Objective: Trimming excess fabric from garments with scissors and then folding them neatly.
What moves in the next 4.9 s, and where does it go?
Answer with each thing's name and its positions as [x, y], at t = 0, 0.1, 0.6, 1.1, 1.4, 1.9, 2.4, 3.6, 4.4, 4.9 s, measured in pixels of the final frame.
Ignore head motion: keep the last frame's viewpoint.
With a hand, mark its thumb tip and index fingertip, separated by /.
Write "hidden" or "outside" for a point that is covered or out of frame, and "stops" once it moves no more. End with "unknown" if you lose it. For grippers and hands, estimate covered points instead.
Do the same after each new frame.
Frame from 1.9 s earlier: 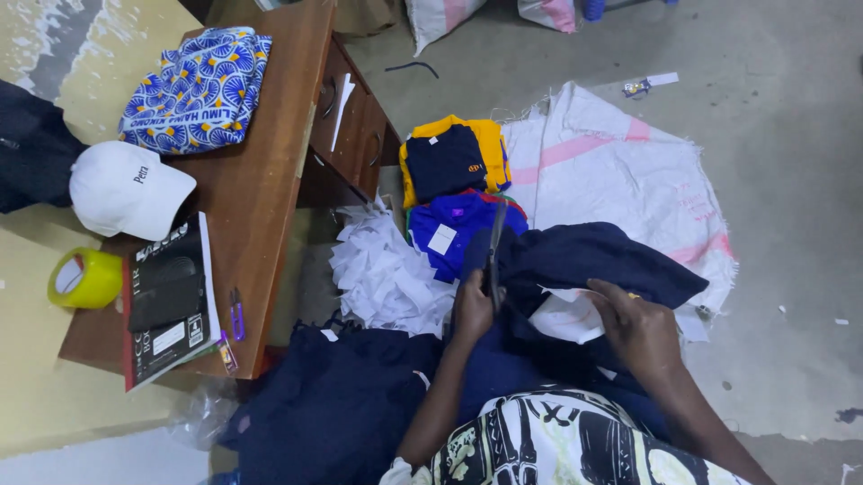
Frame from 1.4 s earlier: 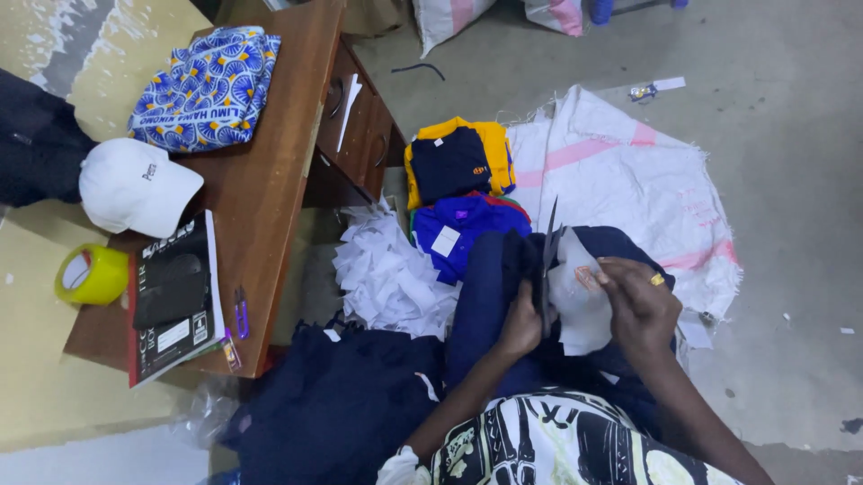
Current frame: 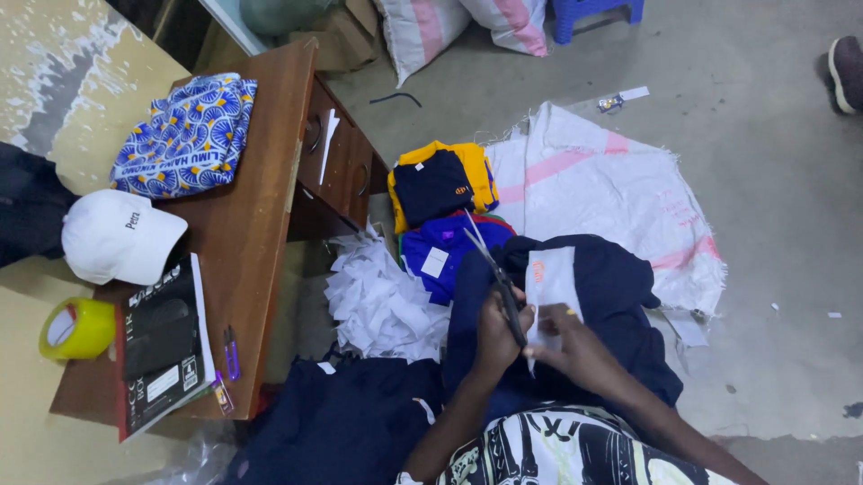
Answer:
large black-handled scissors: [500, 280] [508, 279] [516, 365] [509, 369] [513, 346] [516, 350] [530, 330] [525, 299] [491, 327] [511, 338]
navy garment with orange embroidery: [587, 296] [590, 298] [559, 284] [561, 279] [556, 281] [558, 275] [550, 268] [558, 268] [559, 269] [550, 275]
white backing fabric piece: [552, 290] [548, 298] [581, 271] [585, 270] [569, 277] [570, 274] [571, 272] [551, 286] [554, 303] [592, 301]
left hand: [533, 311]/[523, 299] [536, 315]/[529, 302] [509, 394]/[506, 394] [487, 408]/[481, 408] [507, 394]/[499, 389] [504, 399]/[496, 397] [523, 378]/[511, 372] [526, 346]/[518, 346] [455, 341]/[450, 327] [473, 372]/[473, 363]
right hand: [529, 350]/[543, 315] [519, 367]/[534, 334] [580, 283]/[575, 285] [583, 282]/[580, 277] [567, 297]/[561, 293] [567, 289]/[562, 287] [562, 297]/[563, 293] [551, 318]/[551, 318] [548, 282]/[544, 296] [585, 298]/[588, 307]

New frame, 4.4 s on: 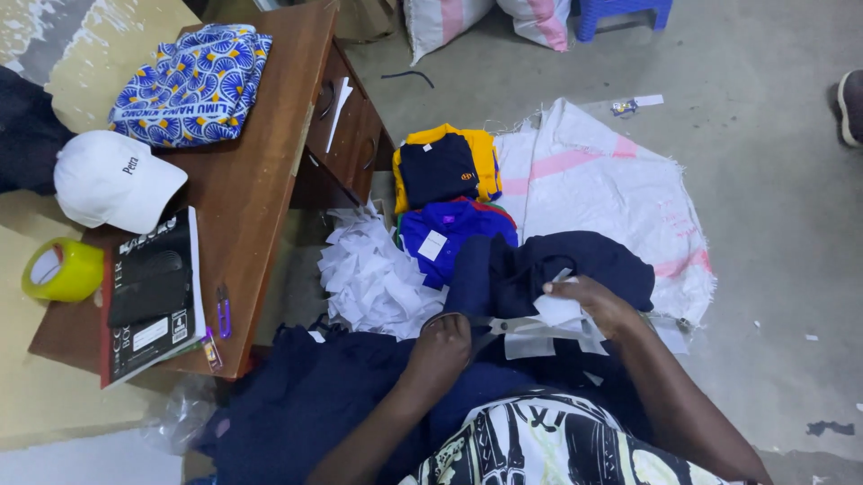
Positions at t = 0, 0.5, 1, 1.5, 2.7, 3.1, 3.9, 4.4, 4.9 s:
large black-handled scissors: [496, 326] [514, 340] [524, 343] [535, 338] [512, 332] [507, 332] [513, 344] [521, 350] [525, 347]
white backing fabric piece: [561, 310] [602, 311] [594, 316] [590, 322] [592, 315] [602, 327] [601, 324] [594, 323] [586, 319]
left hand: [459, 336]/[455, 322] [473, 369]/[473, 360] [496, 370]/[498, 358] [499, 372]/[501, 357] [484, 339]/[478, 329] [474, 341]/[473, 328] [482, 377]/[482, 359] [490, 383]/[489, 373] [495, 382]/[491, 379]
right hand: [557, 288]/[550, 302] [596, 307]/[597, 317] [589, 326]/[587, 322] [577, 333]/[580, 338] [603, 322]/[597, 311] [626, 306]/[609, 311] [598, 323]/[600, 329] [584, 337]/[587, 336] [564, 352]/[566, 351]

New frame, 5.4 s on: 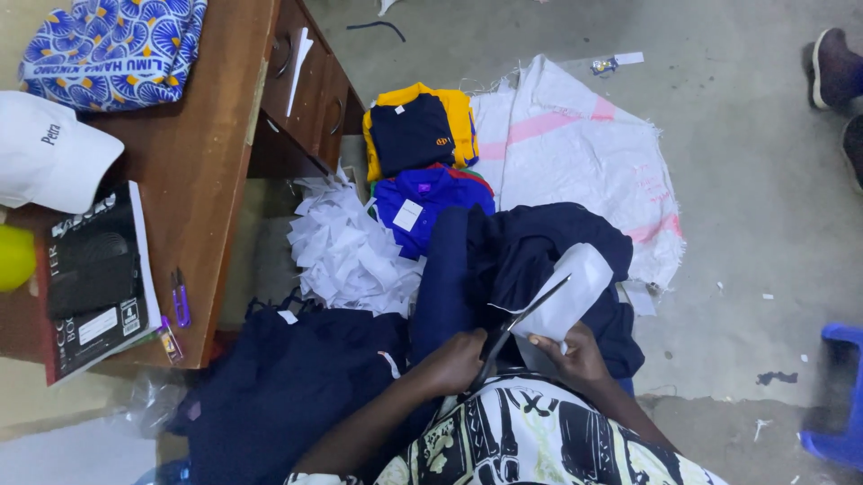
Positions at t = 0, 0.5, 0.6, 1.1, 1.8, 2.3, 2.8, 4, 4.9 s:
large black-handled scissors: [511, 323] [508, 306] [503, 306] [499, 312] [486, 290] [471, 260] [389, 236] [494, 260] outside
navy garment with orange embroidery: [553, 259] [555, 254] [552, 256] [555, 260] [559, 258] [559, 258] [568, 258] [566, 265] [291, 392]
white backing fabric piece: [564, 296] [552, 295] [551, 301] [539, 305] [532, 309] [497, 293] [410, 248] hidden hidden
left hand: [478, 365]/[483, 361] [480, 350]/[477, 333] [475, 343]/[469, 323] [469, 355]/[462, 345] [506, 337]/[493, 319] [505, 321]/[494, 310] [406, 259]/[389, 252] [511, 286]/[493, 265] outside/[117, 479]
right hand: [535, 343]/[536, 343] [527, 339]/[532, 336] [537, 339]/[544, 330] [532, 322]/[533, 322] [533, 323]/[539, 326] [500, 316]/[496, 271] [507, 304]/[516, 275] [540, 244]/[537, 247] [548, 273]/[551, 255]

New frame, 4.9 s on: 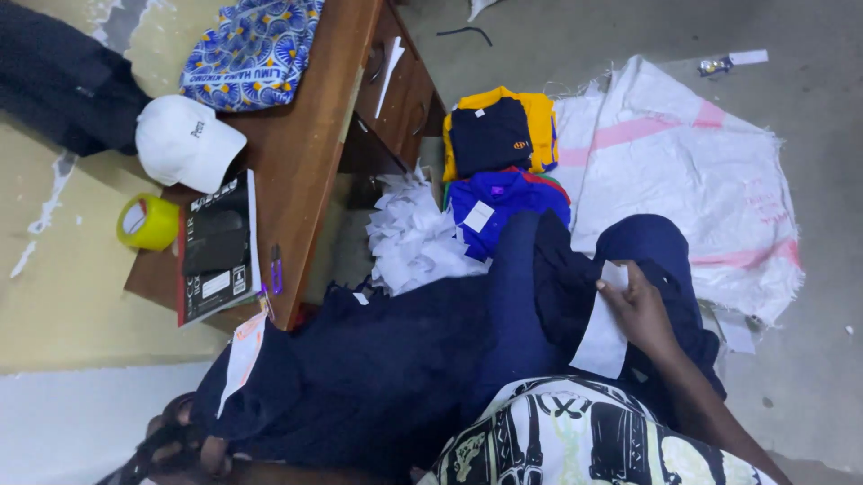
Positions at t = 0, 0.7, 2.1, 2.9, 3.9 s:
large black-handled scissors: [142, 461] [536, 285] [597, 290] [595, 293] [595, 266]
navy garment with orange embroidery: [344, 370] [363, 385] stops
white backing fabric strip: [604, 323] [556, 317] [473, 229] stops
white stuffed plastic bag: hidden [166, 45] [175, 54] [309, 134] outside
left hand: [230, 439]/[206, 427] [550, 305]/[540, 291] [96, 96]/[111, 112] [194, 113]/[194, 109] outside
right hand: [598, 285]/[604, 267] [579, 309]/[583, 282] [579, 286]/[577, 272] [579, 288]/[571, 284] [580, 264]/[572, 262]

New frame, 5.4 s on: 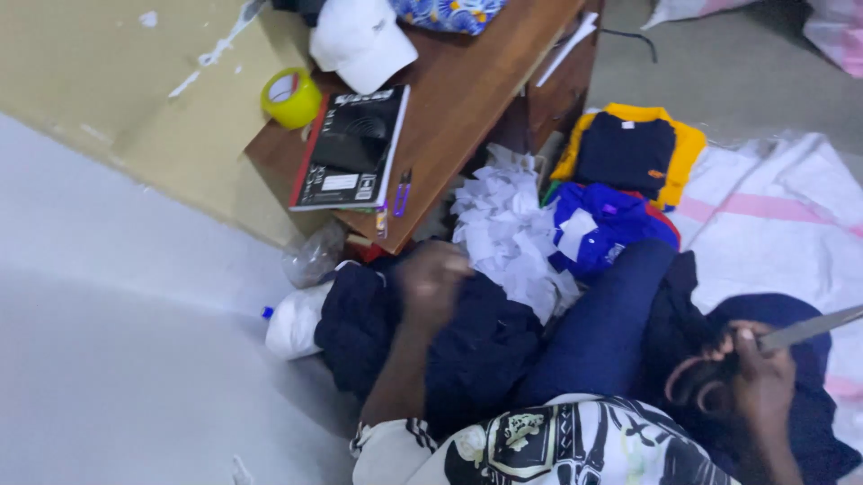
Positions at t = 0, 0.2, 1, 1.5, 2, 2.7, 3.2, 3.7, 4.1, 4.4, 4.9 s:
large black-handled scissors: [758, 348] [782, 371] [624, 315] [655, 315] [608, 286] [606, 281] [700, 340] [634, 269] [649, 298] [661, 309] [643, 307]
navy garment with white backing patch: [715, 377] [715, 377] outside outside [835, 338] [861, 367] outside outside [848, 376] [840, 375] [846, 365]
left hand: [454, 274]/[466, 277] [702, 396]/[702, 379] [634, 363]/[628, 353] [670, 369]/[676, 352] [641, 345]/[618, 335] [623, 339]/[620, 316] [713, 387]/[717, 370] [647, 330]/[646, 317] [650, 364]/[644, 350] [655, 378]/[651, 364] [659, 362]/[647, 348]
right hand: [744, 335]/[739, 328] [759, 357]/[754, 348] [726, 368]/[769, 349] [837, 368]/[857, 341] [681, 373]/[663, 370] [716, 382]/[716, 389] [784, 358]/[768, 361] [743, 416]/[751, 417] [709, 382]/[682, 347] [686, 373]/[677, 343] [719, 353]/[761, 335]

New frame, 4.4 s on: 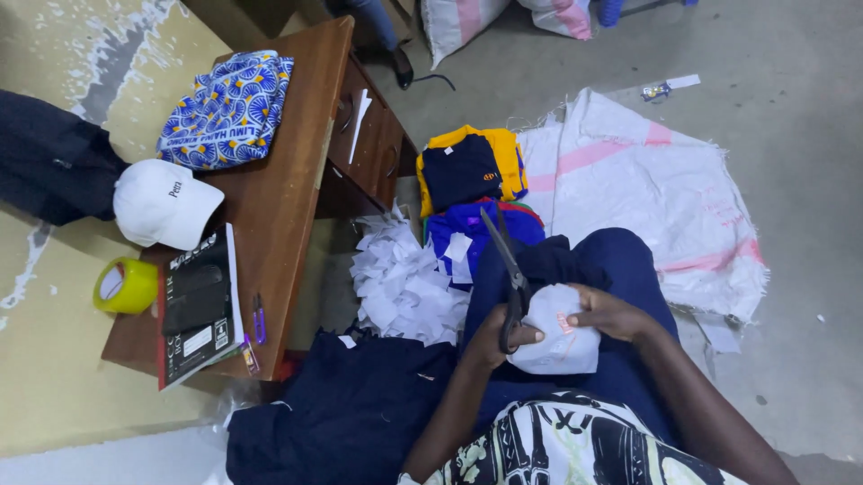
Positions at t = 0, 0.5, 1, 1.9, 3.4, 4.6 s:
large black-handled scissors: [516, 280] [510, 283] [537, 285] [553, 289] [547, 299] [564, 326]
left hand: [542, 339]/[535, 329] [545, 321]/[532, 314] [557, 319]/[553, 314] [585, 334]/[584, 309] [574, 341]/[580, 338] [574, 356]/[565, 342]
right hand: [569, 318]/[554, 296] [578, 289]/[591, 259] [555, 338]/[568, 337] [572, 328]/[596, 314] [589, 328]/[582, 329] [588, 337]/[582, 344]

